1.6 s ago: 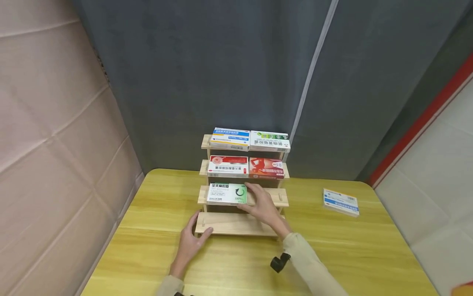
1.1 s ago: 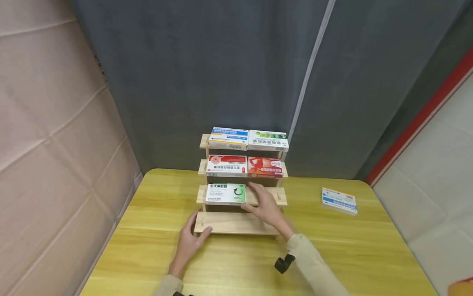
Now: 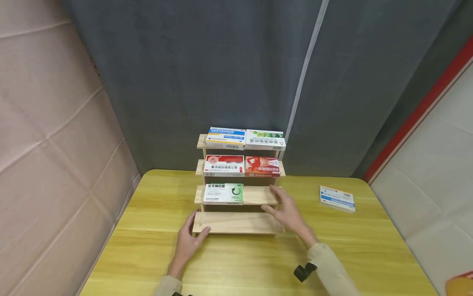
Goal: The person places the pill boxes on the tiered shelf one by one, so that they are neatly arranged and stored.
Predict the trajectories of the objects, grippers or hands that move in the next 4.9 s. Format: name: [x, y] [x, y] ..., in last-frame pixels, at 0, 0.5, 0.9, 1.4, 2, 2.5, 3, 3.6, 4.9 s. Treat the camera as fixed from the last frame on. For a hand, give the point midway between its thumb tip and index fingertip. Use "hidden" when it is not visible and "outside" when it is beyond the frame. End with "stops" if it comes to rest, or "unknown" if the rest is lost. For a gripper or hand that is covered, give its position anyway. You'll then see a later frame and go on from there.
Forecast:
right hand: [266, 198] [283, 196] [294, 197] [311, 196] [325, 194] [332, 196] [339, 200] [345, 205] [351, 208]

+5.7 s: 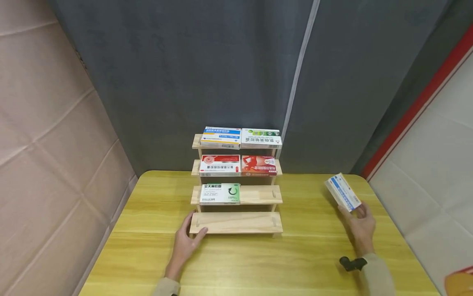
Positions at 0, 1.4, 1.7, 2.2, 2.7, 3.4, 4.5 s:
white and blue pill box: [343, 193] [336, 182] [329, 181] [319, 183] [305, 191] [290, 199] [270, 197]
right hand: [354, 204] [345, 196] [339, 195] [329, 198] [317, 204] [306, 207] [286, 201]

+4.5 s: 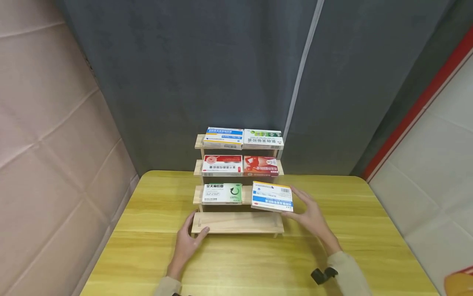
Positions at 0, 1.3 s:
white and blue pill box: [272, 197] [262, 194]
right hand: [287, 201] [276, 196]

